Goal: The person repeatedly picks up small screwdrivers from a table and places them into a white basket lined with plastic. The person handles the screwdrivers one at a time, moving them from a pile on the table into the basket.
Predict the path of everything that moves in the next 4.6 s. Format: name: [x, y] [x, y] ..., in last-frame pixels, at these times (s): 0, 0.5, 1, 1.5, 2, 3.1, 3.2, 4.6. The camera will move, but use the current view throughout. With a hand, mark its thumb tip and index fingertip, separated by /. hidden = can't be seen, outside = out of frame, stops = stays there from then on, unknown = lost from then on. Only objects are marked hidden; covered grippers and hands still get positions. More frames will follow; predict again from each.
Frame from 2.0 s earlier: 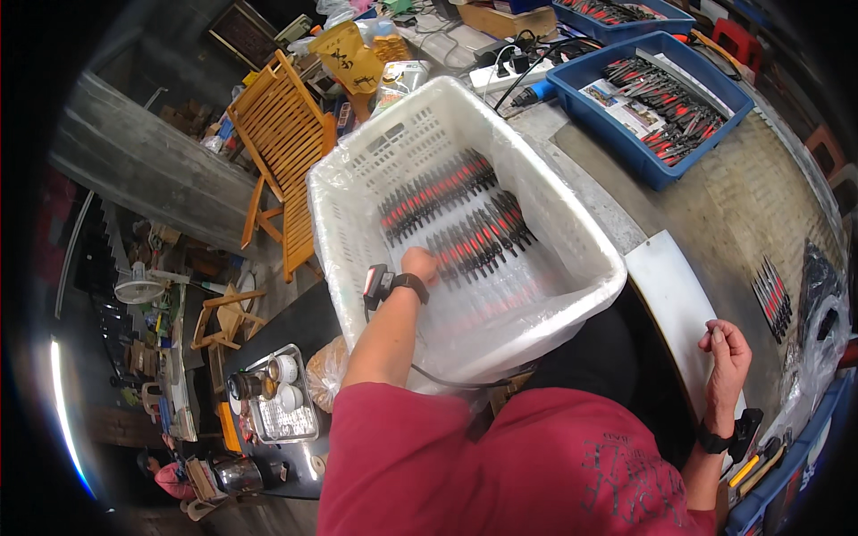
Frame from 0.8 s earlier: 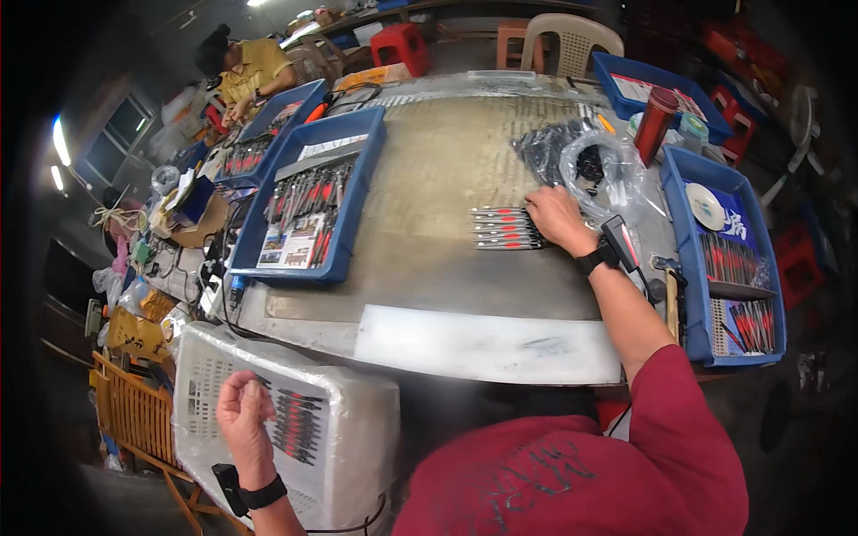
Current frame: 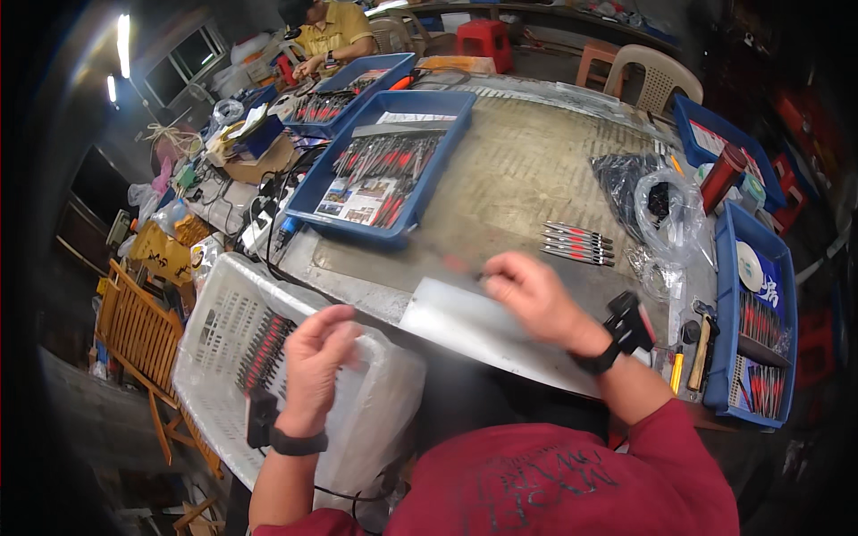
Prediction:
red and black screwdriver: [456, 265] [296, 318] [256, 383] [293, 411] [299, 413] hidden hidden hidden
red and black screwdriver: [578, 232] [578, 232] [578, 232] [578, 232] [578, 232] [578, 232] [578, 232] [454, 293]
left hand: [348, 330]/[350, 313] [303, 323]/[311, 330] [267, 383]/[269, 392] [286, 403]/[291, 412] [300, 407]/[299, 414] [278, 392]/[280, 398] [273, 387]/[276, 393] [411, 337]/[420, 330]
right hand: [495, 285]/[494, 275] [426, 349]/[422, 330] [525, 311]/[523, 304] [538, 310]/[534, 307] [535, 313]/[533, 310] [588, 279]/[586, 273] [596, 272]/[593, 266] [475, 313]/[475, 312]

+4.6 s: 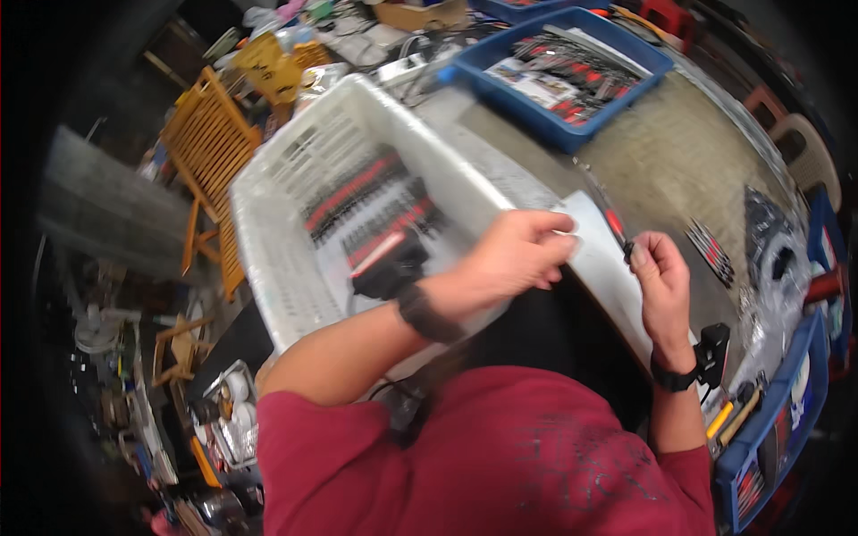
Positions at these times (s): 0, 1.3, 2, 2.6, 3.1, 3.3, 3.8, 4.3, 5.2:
red and black screwdriver: [614, 222] [348, 271] [348, 269] hidden hidden hidden hidden hidden hidden
red and black screwdriver: [713, 248] [713, 248] [713, 248] [713, 248] [713, 248] [713, 245] [718, 240] [617, 226] [334, 251]
left hand: [575, 240]/[577, 238] [344, 264]/[347, 267] [348, 262]/[348, 273] [331, 206]/[330, 218] [415, 156]/[418, 166] [430, 161]/[432, 170] [445, 176]/[448, 182] [576, 243]/[579, 234] [335, 243]/[330, 251]
right hand: [637, 252]/[632, 251] [657, 259]/[653, 247] [656, 259]/[651, 249] [744, 253]/[743, 249] [722, 258]/[723, 258] [720, 260]/[721, 259] [722, 258]/[722, 258] [621, 261]/[621, 255] [671, 262]/[669, 247]

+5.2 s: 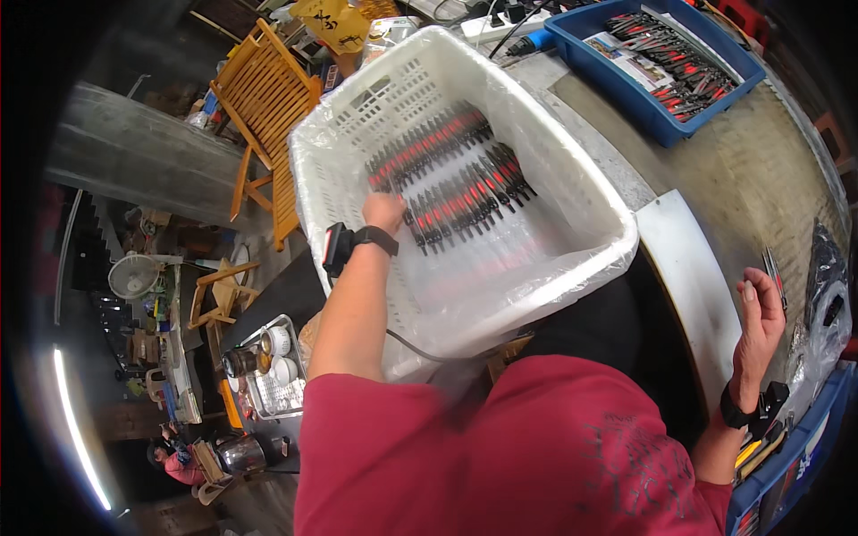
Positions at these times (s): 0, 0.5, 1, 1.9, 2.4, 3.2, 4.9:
red and black screwdriver: [399, 209] [403, 239] [402, 235] hidden hidden hidden hidden
red and black screwdriver: [778, 280] [778, 280] [778, 280] [778, 280] [777, 282] [742, 238] [393, 239]
left hand: [401, 201]/[395, 210] [404, 229]/[403, 237] [403, 229]/[403, 236] [381, 206]/[383, 205] [395, 138]/[397, 131] [676, 220]/[673, 201] [396, 232]/[399, 237]
right hand: [751, 287]/[750, 271] [752, 294]/[750, 281] [749, 294]/[745, 284] [808, 318]/[808, 312] [782, 301]/[784, 299] [744, 284]/[747, 269] [719, 292]/[720, 276]

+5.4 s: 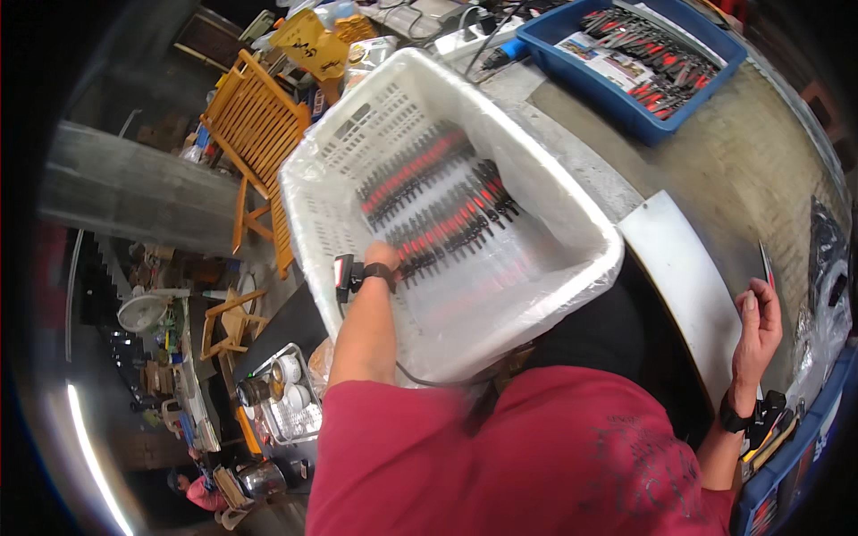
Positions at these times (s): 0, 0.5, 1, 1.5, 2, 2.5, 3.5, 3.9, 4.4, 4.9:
red and black screwdriver: [770, 275] [770, 275] [762, 280] [747, 256] [588, 163] [380, 227] [387, 262] stops
left hand: [394, 256]/[395, 259] [375, 183]/[379, 184] [430, 139]/[434, 138] [621, 220]/[622, 209] [594, 170]/[595, 184] [388, 229]/[383, 237] [386, 257]/[386, 259] [390, 260]/[387, 261] [382, 254]/[381, 258] [387, 249]/[388, 257]
right hand: [752, 299]/[752, 283] [788, 311]/[790, 304] [764, 298]/[770, 300] [749, 286]/[746, 290] [705, 289]/[710, 261] [710, 308]/[710, 294] stops

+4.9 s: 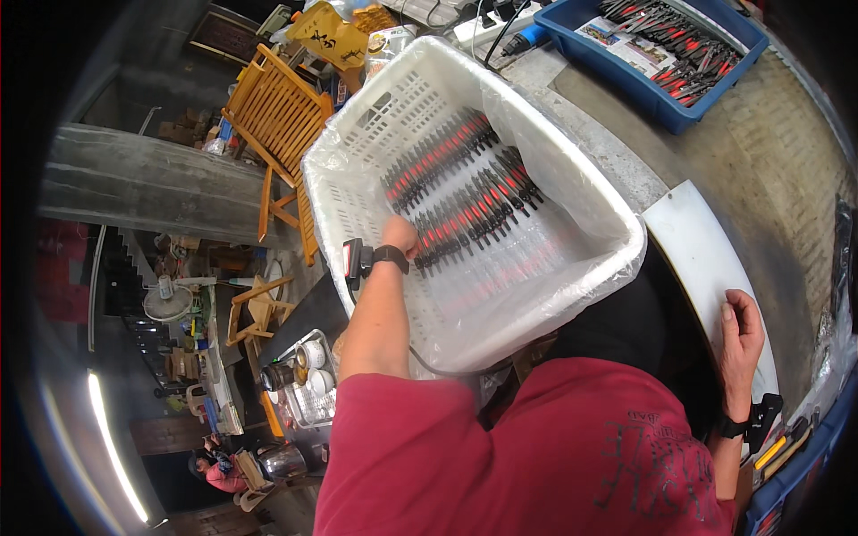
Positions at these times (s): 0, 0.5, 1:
left hand: [412, 236]/[413, 244] [421, 232]/[423, 240] [432, 226]/[442, 227]

